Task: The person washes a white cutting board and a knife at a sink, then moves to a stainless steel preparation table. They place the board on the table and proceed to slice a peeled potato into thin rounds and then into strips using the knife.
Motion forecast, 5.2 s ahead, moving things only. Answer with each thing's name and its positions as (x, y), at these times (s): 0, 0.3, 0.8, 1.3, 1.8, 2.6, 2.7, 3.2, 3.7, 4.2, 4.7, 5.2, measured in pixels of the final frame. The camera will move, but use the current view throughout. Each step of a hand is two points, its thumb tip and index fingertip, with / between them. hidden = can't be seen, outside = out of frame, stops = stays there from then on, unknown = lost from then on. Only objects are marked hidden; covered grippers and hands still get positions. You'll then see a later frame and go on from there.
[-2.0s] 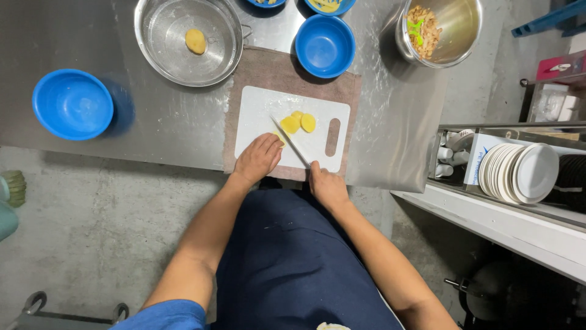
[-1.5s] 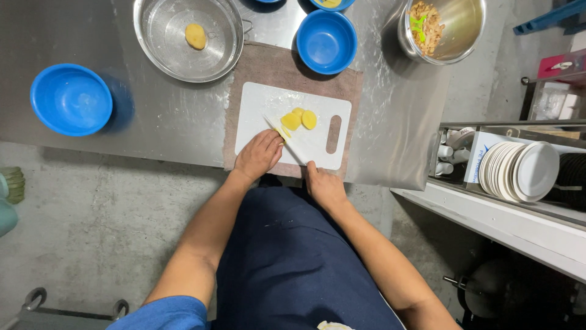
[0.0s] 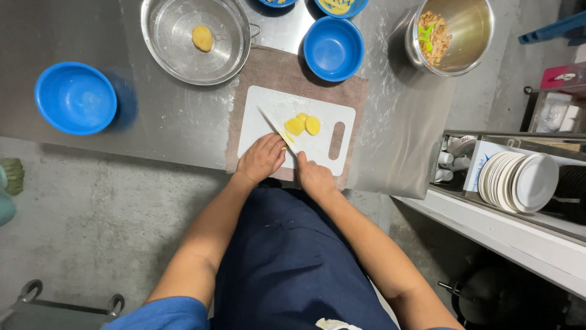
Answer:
kitchen knife: (284, 138) (285, 137) (292, 149) (298, 152) (304, 154) (314, 149) (308, 151) (302, 160) (303, 158) (304, 157) (296, 144) (295, 148)
pile of round potato slices: (303, 125) (303, 125) (303, 125) (303, 125) (301, 129) (319, 125) stops
right hand: (300, 168)/(304, 159) (301, 166)/(305, 157) (310, 175)/(313, 168) (316, 177)/(321, 175) (323, 179)/(326, 176) (326, 178)/(333, 174) (321, 180)/(327, 176) (319, 189)/(323, 184) (322, 188)/(324, 179) (319, 189)/(322, 181) (310, 174)/(315, 165) (310, 175)/(315, 167)

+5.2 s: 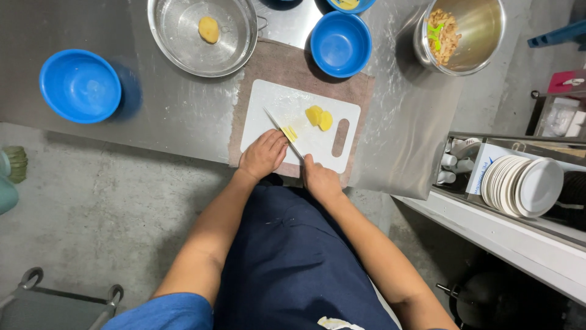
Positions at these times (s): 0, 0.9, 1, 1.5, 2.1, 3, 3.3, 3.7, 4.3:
kitchen knife: (290, 142) (301, 148) (302, 148) (302, 148) (303, 151) (290, 127) (296, 139) (303, 141) (296, 141)
bunch of potato strips: (289, 134) (296, 131) (297, 130) (300, 128) (301, 127) (299, 127) (298, 125) (297, 124) (294, 121)
left hand: (285, 147)/(286, 139) (285, 145)/(286, 139) (286, 144)/(287, 138) (290, 142)/(289, 136) (290, 142)/(291, 135) (288, 140)/(288, 133) (287, 140)/(287, 133) (287, 138)/(286, 133) (284, 134)/(282, 128)
right hand: (305, 169)/(310, 161) (316, 179)/(320, 172) (317, 179)/(320, 172) (315, 178)/(320, 175) (317, 182)/(322, 170) (305, 161)/(311, 151) (311, 168)/(317, 164) (317, 170)/(323, 167) (312, 170)/(318, 166)

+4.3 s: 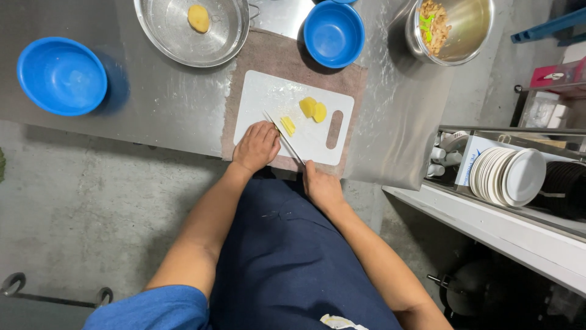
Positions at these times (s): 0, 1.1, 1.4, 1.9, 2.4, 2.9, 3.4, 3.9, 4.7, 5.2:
kitchen knife: (289, 146) (292, 150) (294, 150) (295, 147) (291, 130) (299, 142) (303, 146) (295, 148) (291, 147) (287, 147)
bunch of potato strips: (287, 126) (289, 127) (292, 127) (297, 126) (302, 127) (301, 127) (298, 129) (297, 129) (294, 127) (292, 129)
left hand: (278, 139)/(276, 134) (277, 140)/(277, 134) (279, 139)/(280, 133) (282, 138)/(283, 133) (287, 138)/(287, 133) (285, 139)/(286, 133) (283, 140)/(283, 135) (283, 139)/(281, 134) (279, 138)/(278, 133) (277, 140)/(275, 136)
right hand: (306, 174)/(311, 170) (308, 180)/(312, 168) (310, 179)/(313, 170) (310, 180)/(314, 169) (304, 163)/(310, 154) (312, 172)/(318, 166) (314, 175)/(320, 172) (307, 176)/(313, 173) (305, 178)/(310, 171) (301, 178)/(306, 166)

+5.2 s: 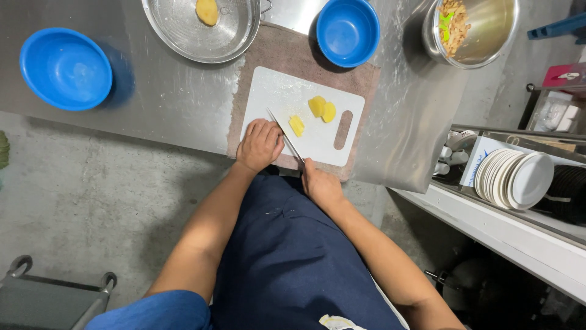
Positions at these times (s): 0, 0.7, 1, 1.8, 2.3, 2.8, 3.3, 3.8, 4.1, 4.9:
kitchen knife: (290, 143) (286, 138) (289, 143) (306, 142) (307, 143) (299, 144) (313, 158) (321, 163) stops
bunch of potato strips: (296, 126) (300, 130) (301, 130) (303, 131) (277, 133) (259, 135) (256, 137) (256, 113) (252, 107) (263, 114)
left hand: (281, 137)/(279, 132) (281, 137)/(279, 131) (277, 137)/(276, 131) (275, 139)/(275, 132) (276, 146)/(272, 130) (282, 144)/(273, 120) (265, 143)/(270, 129) (262, 116)/(259, 104) (258, 110)/(253, 97) (286, 131)/(283, 111)
right hand: (305, 175)/(310, 163) (300, 165)/(306, 159) (304, 170)/(309, 165) (313, 169)/(320, 166) (316, 168)/(323, 166) (309, 168)/(315, 163) (322, 183)/(327, 179) (326, 188)/(331, 184) stops

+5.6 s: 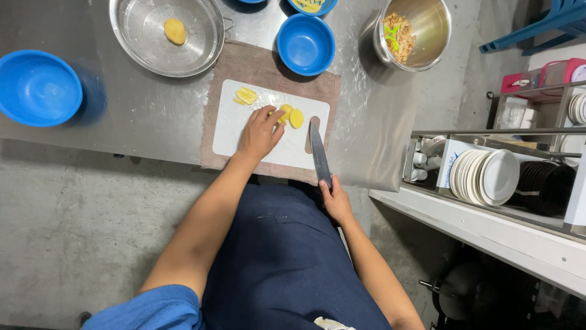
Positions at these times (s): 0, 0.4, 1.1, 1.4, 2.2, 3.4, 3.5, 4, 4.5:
kitchen knife: (320, 159) (318, 159) (305, 146) (305, 145) (302, 147) (304, 153) (303, 152) (294, 142) (295, 139)
round potato slice: (281, 116) (278, 116) (274, 129) (282, 129) (287, 132) stops
left hand: (282, 127)/(282, 113) (283, 126)/(278, 103) (275, 141)/(274, 128) (284, 141)/(284, 133) (287, 144)/(290, 134) stops
right hand: (321, 183)/(326, 181) (319, 183)/(324, 181) (317, 173)/(321, 168) (316, 173)/(320, 164) (314, 176)/(317, 166) (316, 181)/(322, 175) (316, 181)/(321, 175) (311, 172)/(313, 162) (307, 166)/(313, 163)

